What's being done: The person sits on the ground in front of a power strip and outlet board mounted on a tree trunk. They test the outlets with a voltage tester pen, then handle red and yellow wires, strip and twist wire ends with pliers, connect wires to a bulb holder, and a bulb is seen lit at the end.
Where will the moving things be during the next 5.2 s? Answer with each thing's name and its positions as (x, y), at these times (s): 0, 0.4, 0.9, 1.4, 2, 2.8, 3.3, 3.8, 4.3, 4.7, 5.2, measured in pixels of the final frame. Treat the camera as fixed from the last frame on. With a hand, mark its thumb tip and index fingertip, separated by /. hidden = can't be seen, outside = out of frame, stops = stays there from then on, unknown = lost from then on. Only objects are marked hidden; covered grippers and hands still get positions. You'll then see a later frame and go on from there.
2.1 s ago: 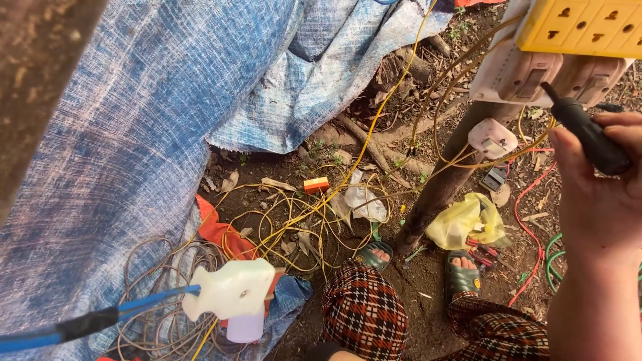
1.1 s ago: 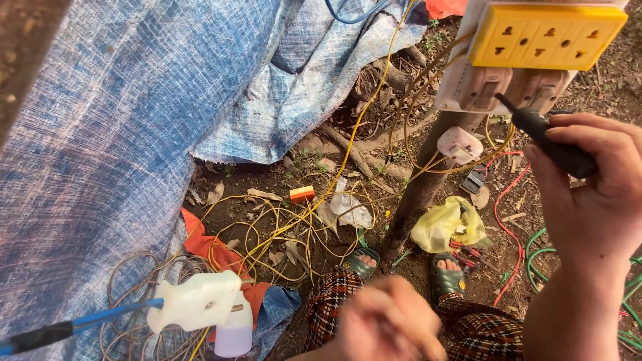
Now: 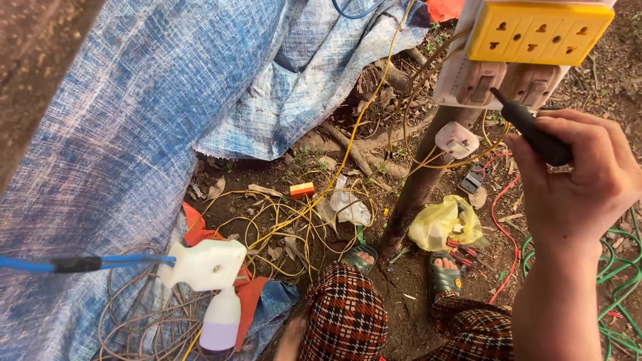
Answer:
black voltage tester pen: (533, 130) (531, 132) (570, 152) (563, 155) (559, 157) (566, 144) (610, 136) (526, 139) (531, 140) (579, 120) (579, 121)
left hand: (301, 318)/(298, 305) (355, 315)/(346, 272) (533, 133)/(568, 137) (559, 136)/(590, 136) (550, 135)/(579, 142) (454, 124)/(454, 126) (421, 95)/(413, 87) (413, 89)/(413, 78) (404, 93)/(403, 86) (407, 101)/(409, 80) (565, 123)/(588, 111)
right hand: (509, 136)/(547, 126) (516, 144)/(536, 125) (553, 160)/(581, 154) (552, 171)/(581, 166) (545, 171)/(575, 164) (561, 156)/(583, 135) (597, 121)/(590, 121) (529, 114)/(517, 121) (521, 121)/(512, 120) (559, 127)/(580, 108) (569, 138)/(605, 127)

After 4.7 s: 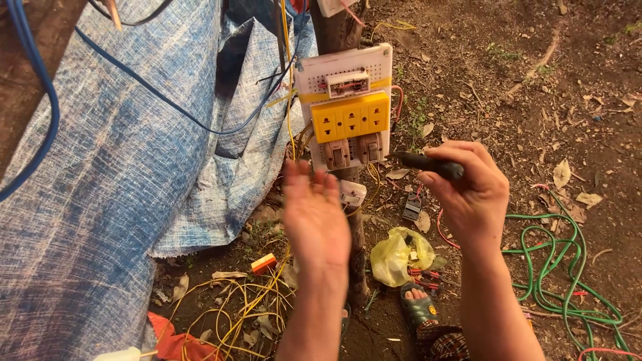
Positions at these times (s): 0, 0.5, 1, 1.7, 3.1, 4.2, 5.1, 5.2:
black voltage tester pen: (426, 163) (427, 164) (436, 165) (430, 166) (422, 161) (432, 162) (413, 164) (407, 164)
left hand: (296, 179)/(295, 160) (420, 167)/(435, 152) (427, 168)/(439, 158) (421, 168)/(437, 156) (414, 169)/(430, 149) (419, 170)/(430, 150) (403, 171)/(418, 150) (395, 170)/(416, 151)
right hand: (415, 172)/(425, 154) (422, 180)/(440, 168) (432, 183)/(455, 170) (428, 183)/(450, 172) (446, 179)/(444, 176) (450, 175)/(470, 161) (434, 182)/(444, 168) (430, 181)/(430, 174)

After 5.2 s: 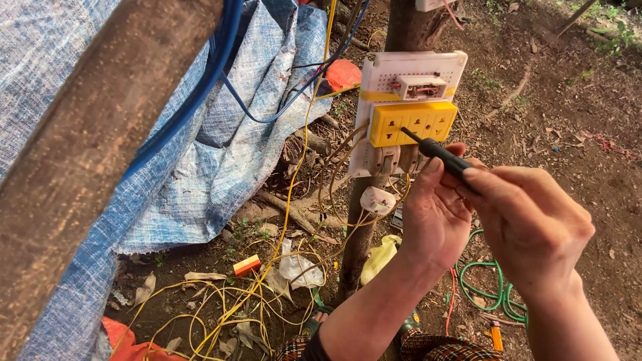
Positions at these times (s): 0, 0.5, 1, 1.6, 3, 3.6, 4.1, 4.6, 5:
black voltage tester pen: (448, 160) (444, 154) (435, 161) (436, 160) (466, 184) (457, 198) (443, 199) (448, 200) (449, 196)
left hand: (438, 166)/(457, 148) (431, 158)/(448, 142) (424, 161)/(445, 146) (429, 164)/(443, 149) (461, 181)/(475, 178) (447, 192)/(463, 193) (428, 193)/(447, 195) (423, 201)/(450, 198) (441, 201)/(453, 191)
right hand: (471, 179)/(476, 172) (469, 176)/(467, 172) (456, 183)/(467, 171) (456, 187)/(461, 164) (487, 201)/(494, 180) (473, 219)/(486, 199) (444, 218)/(466, 211) (445, 214)/(472, 207) (461, 225)/(463, 208)

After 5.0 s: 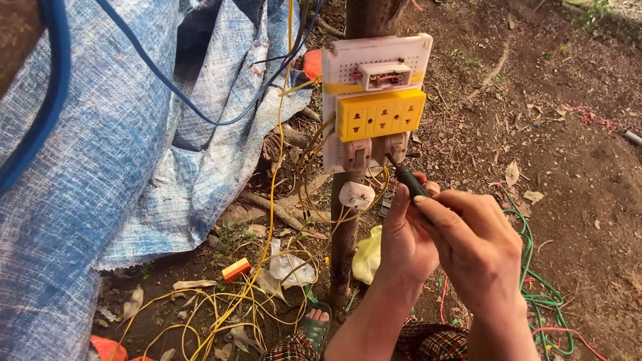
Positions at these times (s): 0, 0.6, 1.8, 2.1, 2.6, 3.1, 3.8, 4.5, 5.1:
black voltage tester pen: (411, 187) (401, 187) (397, 195) (398, 190) (392, 194) (394, 200) (379, 200) (365, 196) (365, 201)
left hand: (405, 192)/(418, 181) (397, 196)/(405, 182) (385, 197)/(397, 189) (388, 197)/(401, 188) (384, 196)/(401, 184) (382, 199)/(401, 190) (369, 199)/(386, 189) (363, 198)/(374, 182) (355, 199)/(371, 197)
right hand: (423, 215)/(422, 198) (415, 217)/(425, 205) (398, 223)/(419, 205) (407, 215)/(416, 198) (390, 221)/(412, 203) (398, 220)/(418, 208) (386, 219)/(398, 207) (379, 231)/(368, 219) (377, 229)/(375, 221)

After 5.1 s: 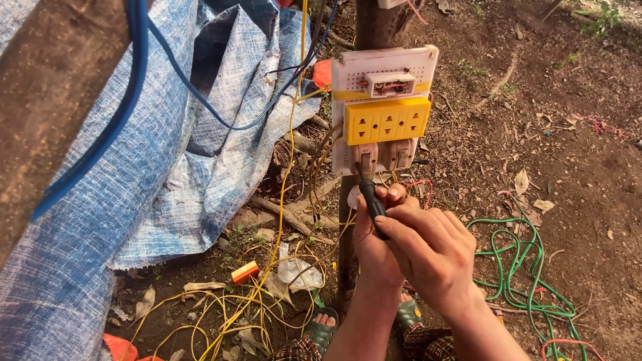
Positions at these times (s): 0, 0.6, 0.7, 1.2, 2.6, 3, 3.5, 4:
black voltage tester pen: (372, 202) (387, 206) (408, 211) (420, 200) (418, 190) (415, 196) (446, 198) (443, 192)
left hand: (362, 200)/(378, 199) (374, 206)/(392, 201) (396, 209)/(413, 205) (411, 200)/(427, 189) (409, 196)/(425, 176) (400, 194)/(416, 180) (439, 199)/(449, 175) (436, 192)/(445, 167)
right hand: (384, 229)/(382, 221) (397, 235)/(400, 223) (420, 240)/(423, 230) (435, 226)/(439, 215) (433, 221)/(433, 214) (431, 220)/(431, 215) (461, 221)/(474, 208) (457, 214)/(470, 202)

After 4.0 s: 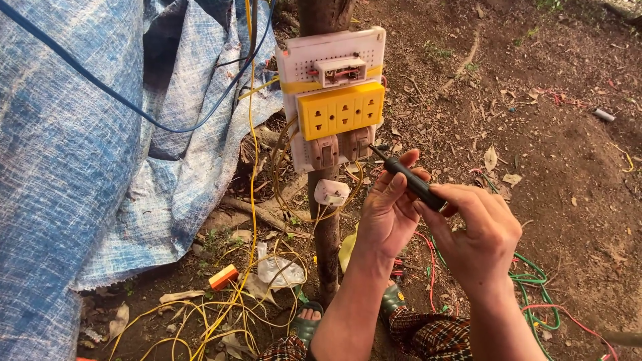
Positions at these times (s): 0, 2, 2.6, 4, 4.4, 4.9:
black voltage tester pen: (409, 179) (411, 105) (405, 144) (301, 256) (299, 242) hidden
left hand: (402, 180)/(410, 154) outside/(276, 345) (247, 353)/(243, 326) (315, 273)/(328, 258) (310, 258)/(324, 237) (227, 265)/(239, 246)
right hand: (425, 201)/(435, 188) (425, 123)/(432, 129) (418, 156)/(428, 143) outside outside/(433, 358) (476, 346)/(476, 334)

